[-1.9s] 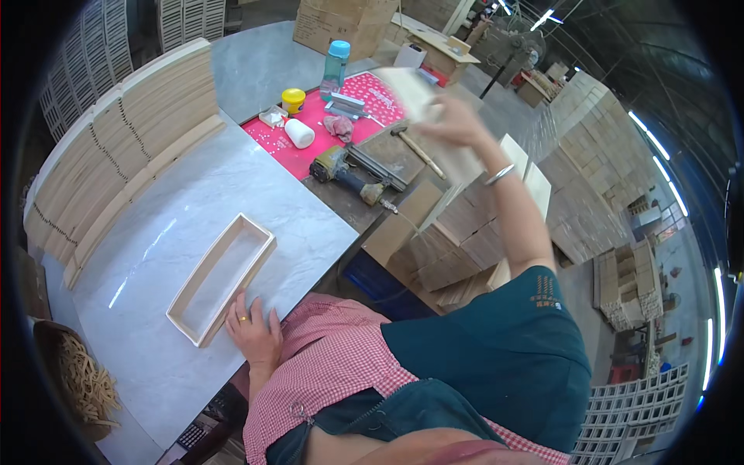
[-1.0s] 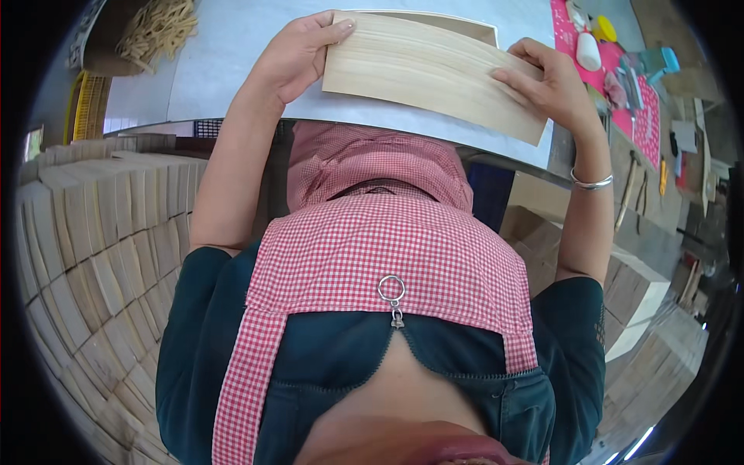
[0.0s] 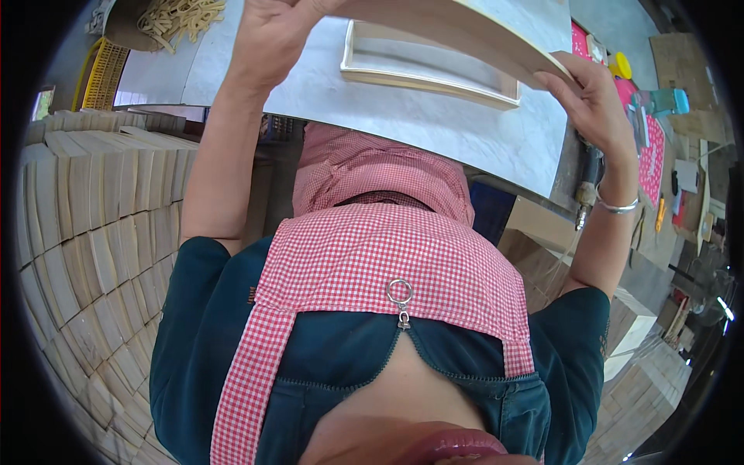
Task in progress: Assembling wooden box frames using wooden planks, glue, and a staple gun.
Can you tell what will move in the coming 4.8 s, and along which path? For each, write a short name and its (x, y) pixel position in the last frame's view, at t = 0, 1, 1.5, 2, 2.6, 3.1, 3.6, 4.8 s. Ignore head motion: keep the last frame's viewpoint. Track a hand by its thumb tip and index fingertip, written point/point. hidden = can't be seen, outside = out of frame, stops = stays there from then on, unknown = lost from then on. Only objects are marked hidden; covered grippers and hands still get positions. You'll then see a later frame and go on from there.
thin wooden base panel: (448, 26) (420, 41) (434, 52) (429, 56) (432, 59) stops
rectangular wooden box frame: (430, 64) (430, 64) (406, 83) (422, 81) (436, 83) (454, 86) (462, 83) (491, 71)
left hand: outside (328, 33)/(341, 21) (347, 75)/(338, 62) (344, 74)/(335, 64) (340, 78)/(332, 66) (335, 79)/(330, 65) (320, 68)/(323, 55) (459, 92)/(466, 62)
right hand: (538, 85)/(533, 54) (492, 89)/(496, 33) (508, 97)/(507, 42) (500, 94)/(498, 44) (526, 77)/(535, 53) (512, 102)/(507, 105) (515, 88)/(511, 91) (510, 65)/(510, 69)

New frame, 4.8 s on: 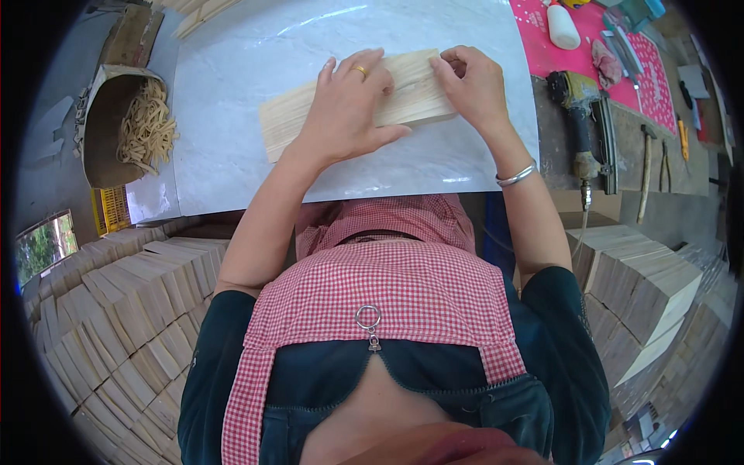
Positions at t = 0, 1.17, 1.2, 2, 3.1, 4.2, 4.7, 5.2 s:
pneumatic staple gun: (581, 120) (581, 120) (581, 120) (581, 120) (590, 120) (508, 141) (508, 134) (498, 106)
left hand: (393, 122)/(384, 91) (421, 115)/(402, 86) (420, 115)/(402, 86) (421, 122)/(403, 95) (423, 119)/(407, 93) (444, 114)/(433, 78) (445, 112)/(433, 78) (444, 108)/(432, 76)
right hand: (438, 63)/(443, 65) (464, 115)/(463, 109) (464, 115)/(463, 109) (467, 113)/(465, 110) (585, 127)/(605, 117) (523, 156)/(536, 159) (517, 151)/(533, 161) (510, 121)/(526, 137)

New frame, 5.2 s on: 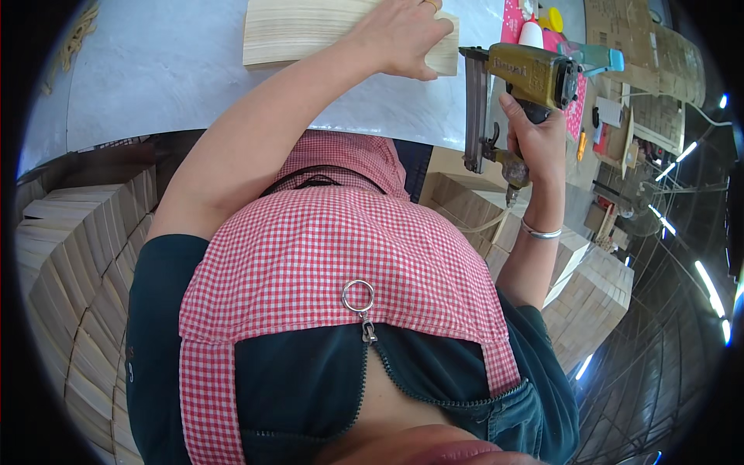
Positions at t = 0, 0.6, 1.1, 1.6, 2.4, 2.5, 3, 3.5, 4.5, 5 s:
thin wooden base panel: (349, 33) (349, 29) (348, 31) (355, 33) (388, 28) (389, 28) (391, 29) (388, 19) (357, 28) (357, 28)
rectangular wooden box frame: (343, 60) (345, 63) (352, 63) (360, 63) (388, 60) (388, 60) (384, 62) (322, 49) (311, 44) (311, 44)
pneumatic staple gun: (523, 93) (528, 79) (524, 51) (530, 61) (504, 93) (504, 93) (500, 84) (446, 87) (420, 50) (419, 16)
left hand: (433, 64)/(432, 34) (429, 63)/(433, 31) (424, 62)/(433, 31) (364, 58)/(370, 11) (351, 62)/(341, 31) (352, 63)/(343, 32) (333, 76)/(327, 32) (337, 77)/(323, 33) (286, 68)/(267, 43) (269, 78)/(255, 60)
right hand: (504, 100)/(510, 115) (515, 82)/(520, 100) (507, 55)/(518, 74) (511, 62)/(521, 85) (483, 101)/(493, 114) (483, 98)/(492, 113) (480, 97)/(490, 113) (429, 114)/(440, 106) (404, 80)/(423, 77) (406, 44)/(433, 47)

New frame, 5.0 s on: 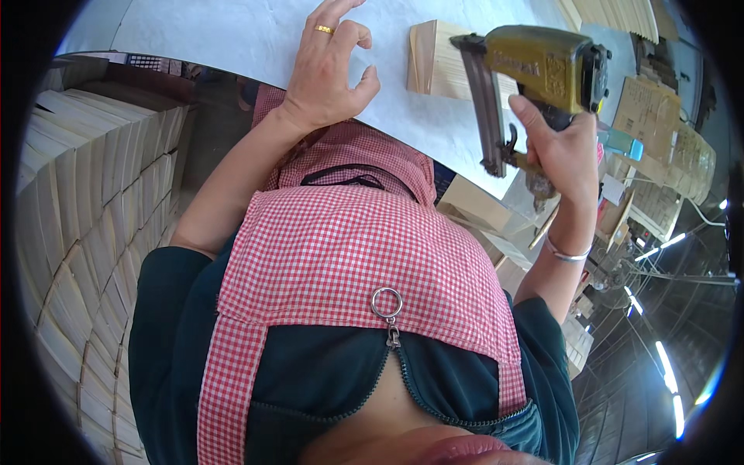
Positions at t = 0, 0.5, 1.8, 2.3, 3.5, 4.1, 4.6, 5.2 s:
thin wooden base panel: (465, 64) (465, 64) (477, 71) (494, 72) (515, 14) outside outside hidden
rectangular wooden box frame: (423, 58) (423, 58) (456, 76) (473, 78) (530, 26) outside outside hidden
pneumatic staple gun: (532, 87) (537, 68) (578, 92) (589, 132) (540, 164) stops
left hand: (366, 69)/(367, 48) (370, 65)/(368, 51) (465, 89)/(483, 63) (465, 86)/(487, 58) outside outside (444, 123)/(502, 103) unknown
right hand: (510, 102)/(522, 110) (517, 78)/(531, 96) (562, 95)/(568, 113) (570, 137)/(575, 138) (517, 111)/(540, 122) (520, 94)/(506, 80) (509, 35)/outside (409, 102)/(377, 8)

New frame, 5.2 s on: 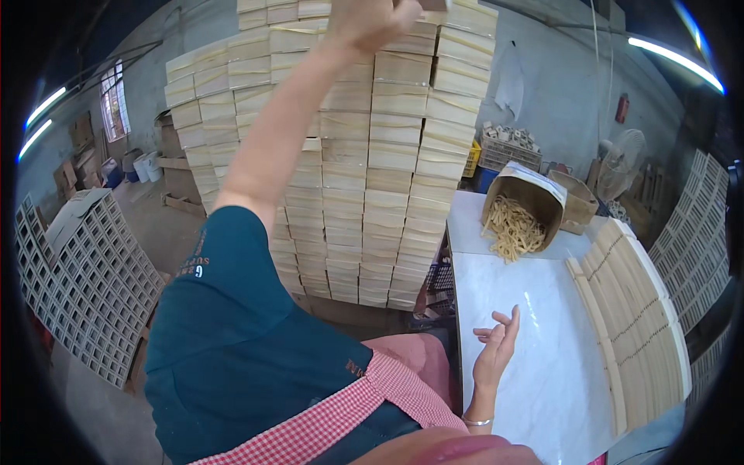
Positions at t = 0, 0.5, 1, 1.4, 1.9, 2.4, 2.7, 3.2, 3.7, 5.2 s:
pale grooved wooden plank: (601, 339) (601, 339) (601, 339) (603, 342) (585, 362) (549, 372) (556, 369) (580, 348) stops
pale grooved wooden plank: hidden hidden hidden hidden hidden hidden (663, 312) (662, 307) (649, 320) (529, 379)
left hand: (393, 20)/(393, 1) (426, 137)/(428, 96) (478, 144)/(499, 125) (494, 322)/(518, 315) (548, 334)/(573, 328) (499, 341)/(520, 339) (496, 342)/(524, 338) (533, 335)/(559, 327) (642, 285)/(635, 297) (508, 325)/(525, 324)
right hand: (500, 327)/(513, 308) (479, 335)/(494, 320) (558, 399)/(573, 395) (605, 405)/(619, 393) (561, 441)/(573, 436) (546, 446)/(555, 440) unknown

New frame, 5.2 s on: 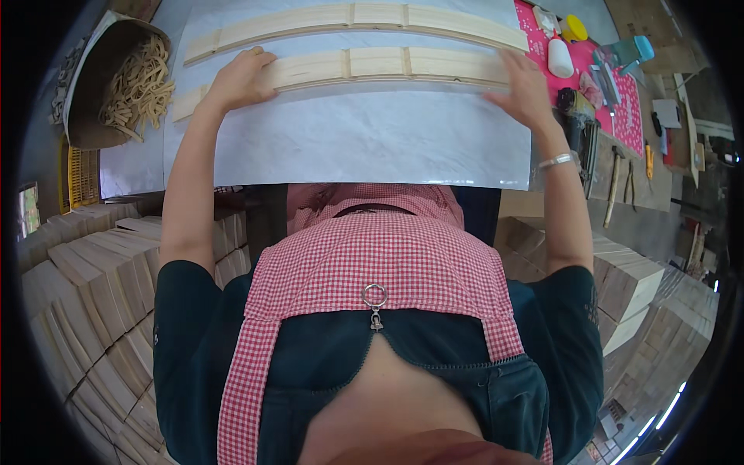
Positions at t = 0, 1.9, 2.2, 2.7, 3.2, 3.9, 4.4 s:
pale grooved wooden plank: (363, 15) (363, 15) (363, 15) outside (369, 5) (366, 12) (366, 12)
pale grooved wooden plank: (360, 64) (361, 126) (364, 109) stops
pale grooved wooden plank: hidden (369, 38) (369, 38) (369, 38) (369, 38) (369, 60) (374, 62)
left hand: (268, 90)/(271, 62) (267, 134)/(259, 107) (259, 70)/(262, 44) (242, 25)/(253, 5) (272, 27)/(262, 11) (190, 81)/(173, 86) (196, 79)/(188, 75)
right hand: (498, 79)/(511, 54) (489, 140)/(491, 119) (487, 68)/(487, 45) (487, 28)/(479, 6) (469, 24)/(473, 10) (531, 75)/(536, 80) (530, 75)/(535, 77)

